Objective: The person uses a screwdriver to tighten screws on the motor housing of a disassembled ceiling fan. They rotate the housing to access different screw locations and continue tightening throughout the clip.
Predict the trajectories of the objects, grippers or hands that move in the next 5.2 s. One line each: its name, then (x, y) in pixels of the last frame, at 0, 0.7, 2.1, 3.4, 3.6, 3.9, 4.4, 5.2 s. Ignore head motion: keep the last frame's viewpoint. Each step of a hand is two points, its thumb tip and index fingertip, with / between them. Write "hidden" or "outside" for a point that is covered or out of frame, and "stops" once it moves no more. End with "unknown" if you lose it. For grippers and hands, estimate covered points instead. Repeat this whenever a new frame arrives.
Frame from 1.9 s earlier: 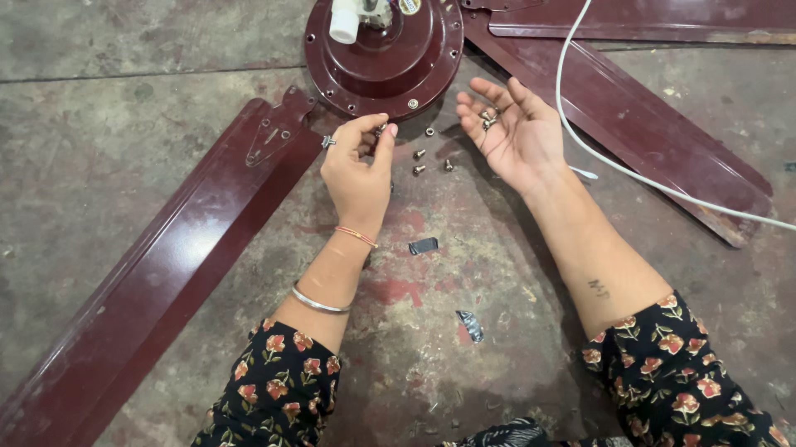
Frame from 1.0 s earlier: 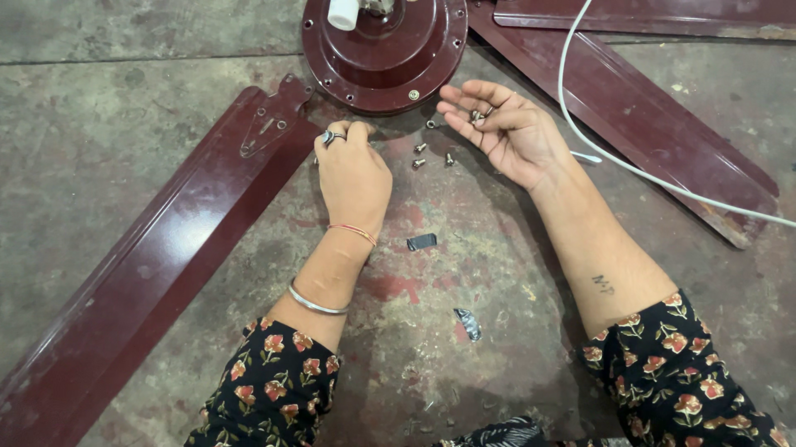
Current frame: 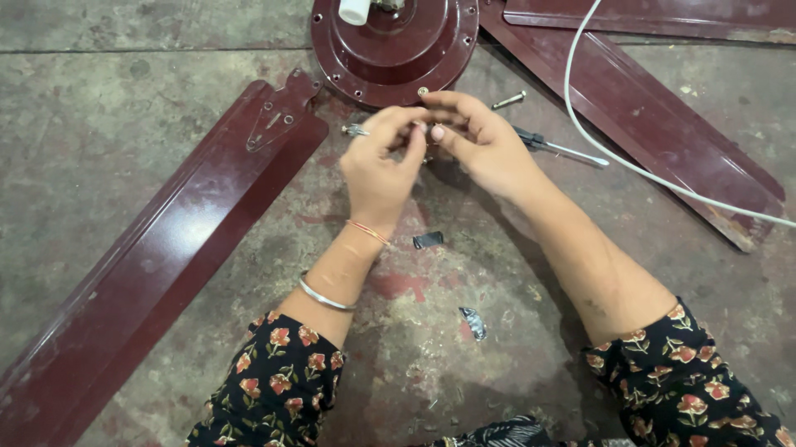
short silver screw: (420, 125) (403, 136) (395, 119) (395, 119) (395, 119) hidden hidden hidden
bunch of short silver screws: (433, 154) (433, 154) hidden (557, 127) (562, 130) (569, 133) stops
small silver nut: (440, 117) (440, 117) (440, 117) (440, 117) (440, 117) (440, 117) (446, 116) (452, 155)
left hand: (417, 129)/(417, 113) (405, 142)/(399, 135) (573, 92)/(570, 79) (552, 118)/(572, 97) (454, 141)/(461, 115) (386, 149)/(382, 116) (388, 147)/(398, 139) (402, 136)/(405, 116)
right hand: (436, 132)/(424, 98) (458, 156)/(446, 123) (613, 109)/(611, 96) (578, 125)/(574, 111) (537, 165)/(538, 151) (505, 189)/(502, 178) (484, 150)/(455, 118) (459, 160)/(456, 151)

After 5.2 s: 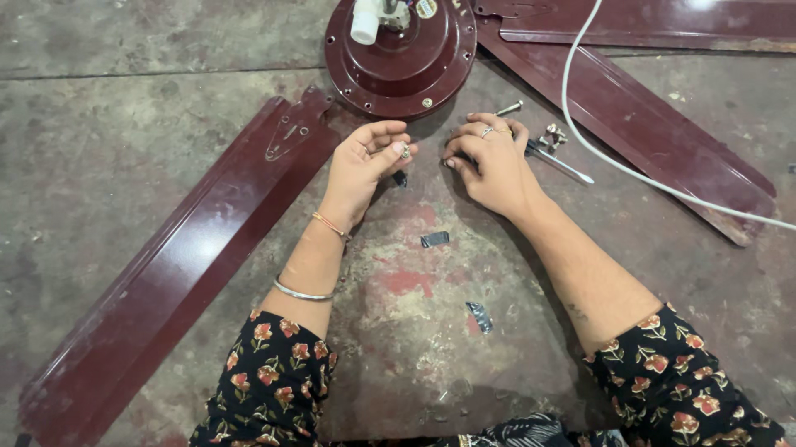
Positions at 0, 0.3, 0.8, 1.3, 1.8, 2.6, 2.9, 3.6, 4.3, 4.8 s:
black-handled screwdriver: (539, 151) (539, 151) (539, 151) (539, 151) (539, 151) (521, 159) (452, 95) (486, 34) (450, 38) (471, 47)
maroon fan motor housing: (399, 47) (399, 47) (399, 47) (399, 47) (399, 47) (399, 47) (388, 78) (391, 63) (391, 49) (396, 50)
small silver nut: (448, 163) (446, 162) (447, 162) (448, 160) (433, 173) stops
left hand: (399, 145)/(402, 127) (385, 153)/(384, 140) (363, 175)/(373, 161) (371, 163)/(373, 145) (419, 115)/(406, 81) (373, 87)/(323, 51) (394, 74)/(346, 25) (393, 45)/(374, 18) (386, 29)/(365, 3) (388, 31)/(369, 1)
right hand: (453, 167)/(450, 158) (453, 168)/(448, 158) (451, 167)/(448, 154) (451, 166)/(451, 153) (452, 161)/(453, 152) (508, 165)/(511, 140) (460, 105)/(465, 85) (493, 78)/(482, 71) (443, 115)/(438, 93) (480, 104)/(468, 60)

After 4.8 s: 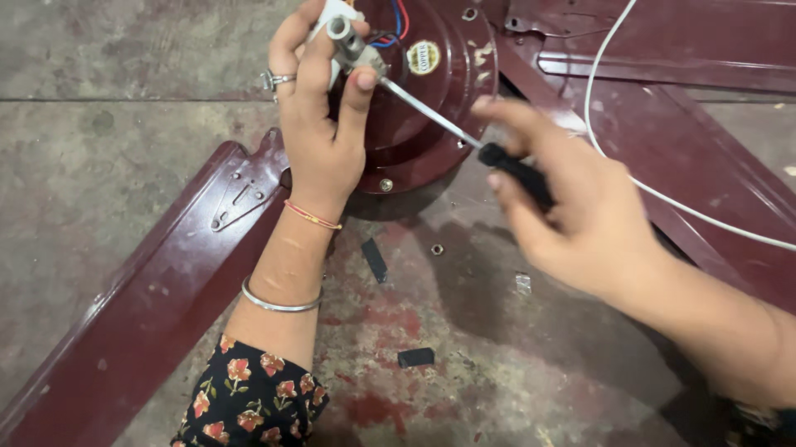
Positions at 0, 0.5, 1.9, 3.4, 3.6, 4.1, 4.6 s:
black-handled screwdriver: (480, 148) (479, 145) (490, 131) (477, 126) (478, 126) (489, 120) (482, 119)
left hand: (368, 71)/(339, 25) (369, 66)/(354, 24) (364, 63)/(351, 17) (361, 60)/(351, 18) (360, 61)/(351, 16) (362, 59)/(351, 13) (361, 57)/(351, 9)
right hand: (503, 182)/(489, 115) (474, 160)/(476, 137) (481, 144)/(485, 104) (474, 127)/(465, 114) (483, 118)/(471, 115) (478, 126)/(487, 102) (508, 137)/(485, 118)

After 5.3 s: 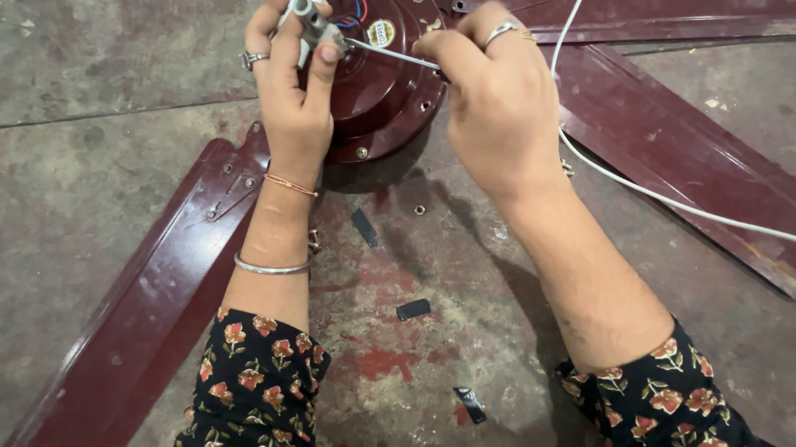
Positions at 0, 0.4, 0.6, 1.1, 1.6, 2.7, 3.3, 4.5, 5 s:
black-handled screwdriver: (435, 67) (434, 75) (421, 98) (434, 77) (444, 79) (439, 63) (425, 56) (443, 53) (441, 55)
left hand: (332, 45)/(321, 13) (328, 42)/(309, 13) (325, 41)/(301, 6) (329, 41)/(302, 6) (328, 38)/(302, 8) (325, 33)/(305, 7) stops
right hand: (469, 77)/(429, 50) (434, 71)/(434, 60) (422, 84)/(413, 91) (438, 81)/(445, 76) (429, 90)/(449, 74) (440, 80)/(441, 59) (435, 71)/(429, 59) (447, 67)/(446, 44) (443, 67)/(444, 46)

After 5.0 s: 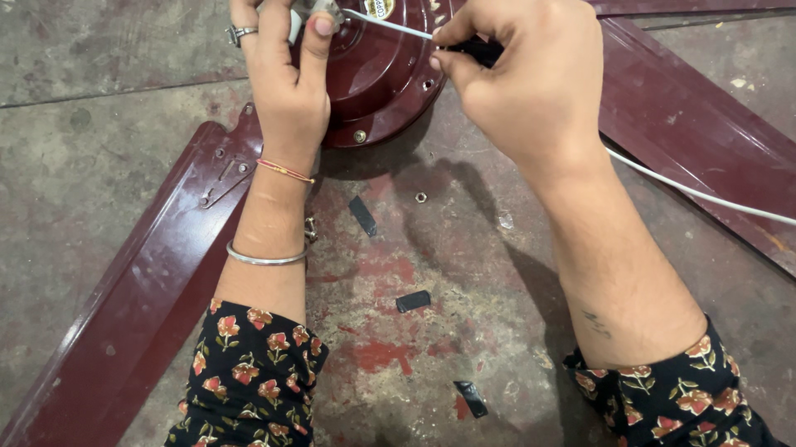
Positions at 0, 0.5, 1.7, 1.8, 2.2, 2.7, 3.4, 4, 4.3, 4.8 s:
black-handled screwdriver: (443, 41) (437, 43) (436, 68) (436, 63) (435, 75) (434, 62) (436, 59) (434, 44) (441, 47) (434, 50)
left hand: (327, 19)/outside (328, 20)/outside (334, 38)/(325, 6) stops
right hand: (446, 53)/(447, 32) (445, 59)/(440, 43) (428, 88)/(448, 53) (428, 72)/(448, 47) (434, 94)/(452, 59) (428, 94)/(460, 52) (434, 78)/(464, 40) (442, 60)/(471, 22) (448, 59)/(475, 39) (459, 56)/(468, 32)

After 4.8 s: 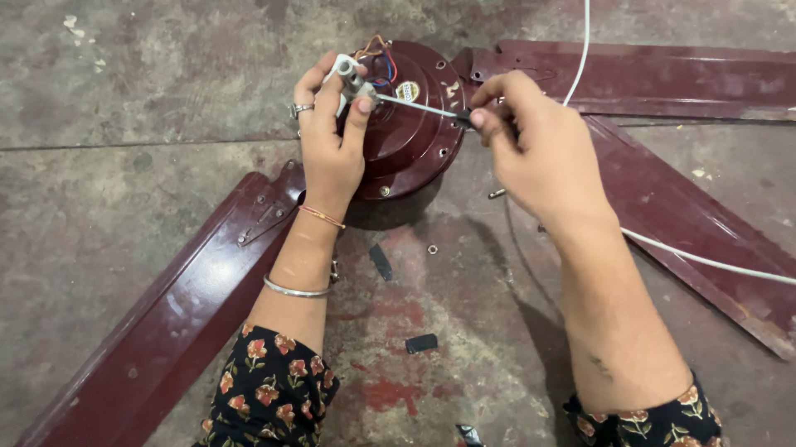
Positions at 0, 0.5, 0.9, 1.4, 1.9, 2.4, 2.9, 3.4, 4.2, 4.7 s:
right hand: (478, 123)/(486, 105) (451, 126)/(482, 104) (476, 115)/(490, 111) (467, 116)/(485, 109) (484, 105)/(505, 95) (469, 114)/(485, 109) (462, 123)/(474, 103) (457, 123)/(479, 118) (448, 142)/(472, 122) (448, 137)/(480, 118)

